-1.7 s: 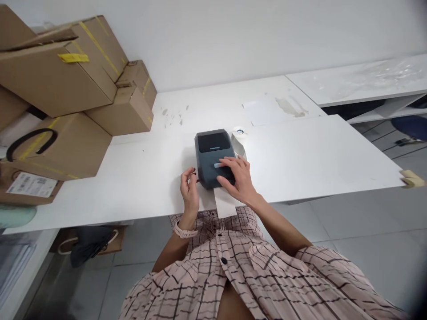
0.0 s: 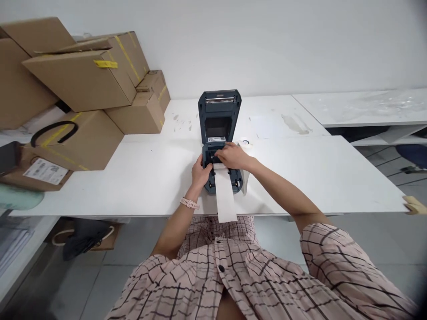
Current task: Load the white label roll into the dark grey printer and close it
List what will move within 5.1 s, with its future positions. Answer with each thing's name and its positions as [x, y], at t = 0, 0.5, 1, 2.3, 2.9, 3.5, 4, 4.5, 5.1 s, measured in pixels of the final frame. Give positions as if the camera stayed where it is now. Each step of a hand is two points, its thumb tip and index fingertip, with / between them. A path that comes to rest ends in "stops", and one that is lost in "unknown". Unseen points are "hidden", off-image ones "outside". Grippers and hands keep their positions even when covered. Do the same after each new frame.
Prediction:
dark grey label printer: [220, 146] [220, 146] [220, 146] [220, 146] [220, 146] [220, 146] [219, 146] [222, 164] [223, 163]
small narrow white paper roll: [220, 166] [220, 167] [267, 166] [262, 167] stops
large wide white label roll: [245, 146] [245, 146] [245, 146] [219, 161] stops
left hand: [211, 165]/[210, 155] [206, 166]/[204, 152] [207, 165]/[205, 153] [206, 165]/[200, 152] [207, 163]/[205, 153] [215, 166]/[206, 156] [220, 182]/[200, 165] [207, 177]/[193, 167] [212, 175]/[203, 165]
right hand: [218, 155]/[215, 156] [224, 167]/[212, 162] [267, 171]/[263, 165] [217, 171]/[213, 159] [220, 200]/[215, 187] [220, 202]/[214, 189] [243, 88]/[233, 83] [235, 169]/[237, 153] [234, 175]/[240, 163]

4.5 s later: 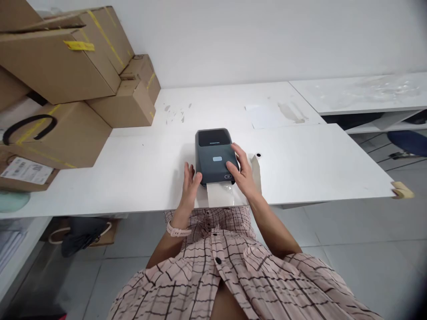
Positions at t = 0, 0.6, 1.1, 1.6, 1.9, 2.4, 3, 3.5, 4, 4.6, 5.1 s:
dark grey label printer: [216, 156] [216, 155] [215, 157] [215, 157] [215, 157] [217, 154] [213, 135] stops
small narrow white paper roll: [257, 157] [257, 157] [257, 157] [257, 157] [257, 157] [257, 157] [257, 157] [257, 157] [257, 157] [257, 157] [228, 146]
large wide white label roll: [221, 194] [221, 194] [222, 195] [219, 196] [217, 192] [217, 192] [217, 192] [210, 153] [243, 133] [240, 138] [240, 138]
left hand: [200, 170]/[186, 161] [205, 168]/[197, 158] [222, 196]/[219, 203] [214, 197]/[212, 200] [199, 178]/[193, 167] [191, 171]/[193, 155] [203, 160]/[197, 145] [202, 160]/[195, 145] [202, 160]/[196, 144] [201, 159]/[199, 146] [202, 158]/[199, 146]
right hand: [229, 161]/[231, 143] [228, 167]/[235, 155] [231, 169]/[237, 157] [219, 172]/[216, 155] [216, 171]/[215, 160] [247, 164]/[241, 152] [216, 98]/[231, 69] [212, 162]/[198, 140] [241, 138]/[237, 109] [257, 144]/[254, 130] [228, 155]/[220, 147]

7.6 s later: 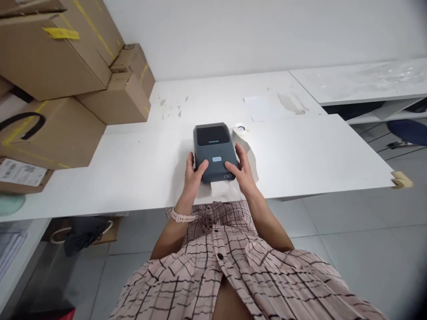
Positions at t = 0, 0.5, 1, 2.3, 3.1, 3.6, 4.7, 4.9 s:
dark grey label printer: [215, 153] [216, 152] [214, 152] [212, 133] stops
small narrow white paper roll: [220, 188] [220, 188] [219, 188] [213, 153] [211, 154] [297, 170] [242, 158] [242, 158]
left hand: [204, 159]/[192, 150] [204, 166]/[198, 157] [222, 185]/[214, 197] [206, 152]/[192, 135] [200, 154]/[190, 135] [200, 153]/[190, 137] [201, 151]/[184, 137] [201, 152]/[185, 137]
right hand: [226, 163]/[235, 142] [227, 163]/[236, 145] [228, 163]/[236, 145] [217, 95]/[234, 51] [209, 154]/[203, 156] [293, 173]/[289, 163] [237, 135]/[234, 125] unknown

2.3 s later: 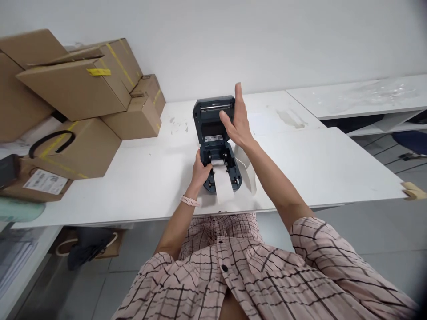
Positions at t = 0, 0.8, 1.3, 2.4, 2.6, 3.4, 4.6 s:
small narrow white paper roll: [218, 164] [216, 164] [297, 179] [259, 156] stops
large wide white label roll: [240, 153] [240, 153] [240, 153] [241, 143] [236, 146] [214, 158] [226, 199]
left hand: [212, 163]/[199, 147] [206, 165]/[197, 147] [206, 164]/[196, 149] [207, 162]/[191, 150] [207, 163]/[192, 150] [207, 161]/[194, 149] [217, 182]/[201, 167]
right hand: [222, 114]/[235, 81] [215, 164]/[209, 166] [294, 182]/[289, 172] [241, 147]/[237, 138] unknown

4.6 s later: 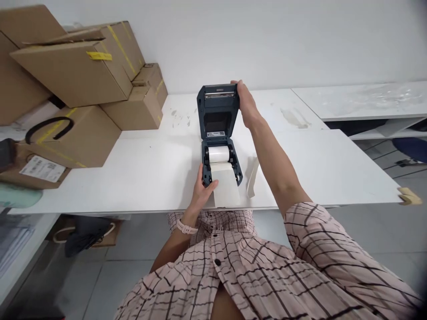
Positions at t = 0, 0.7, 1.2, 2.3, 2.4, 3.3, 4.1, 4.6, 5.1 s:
dark grey label printer: [218, 139] [221, 159] [222, 159] [222, 158] [221, 159] [219, 140] stops
small narrow white paper roll: [255, 164] [255, 164] [255, 164] [255, 164] [255, 164] [255, 164] [255, 164] [255, 164] [262, 154]
large wide white label roll: [219, 155] [219, 155] [219, 155] [219, 155] [219, 155] [219, 155] [248, 140] [242, 144] [243, 145]
left hand: [218, 178]/[202, 162] [212, 168]/[197, 160] [211, 179]/[203, 170] [202, 179]/[199, 167] [203, 178]/[200, 165] [207, 161]/[205, 151] stops
right hand: [242, 78]/[229, 81] [233, 171]/[242, 157] [234, 172]/[237, 156] [244, 176]/[246, 164] [246, 175]/[244, 164] [219, 124]/[223, 94] [247, 149]/[238, 117] [240, 150]/[238, 130] [259, 161]/[255, 150]

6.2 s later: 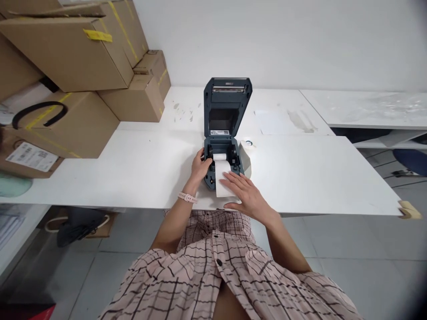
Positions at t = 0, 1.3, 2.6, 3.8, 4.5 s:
dark grey label printer: [223, 137] [223, 159] [225, 159] [227, 145] [224, 139]
small narrow white paper roll: [220, 158] [220, 158] [223, 193] [222, 158] [221, 157]
left hand: [211, 159]/[208, 147] [219, 186]/[206, 168] [231, 192]/[224, 203] [196, 118]/[196, 109] [214, 161]/[206, 138]
right hand: [223, 205]/[218, 181] [241, 164]/[233, 152] [235, 174]/[228, 165] [278, 96]/[261, 74] [223, 148]/[218, 147]

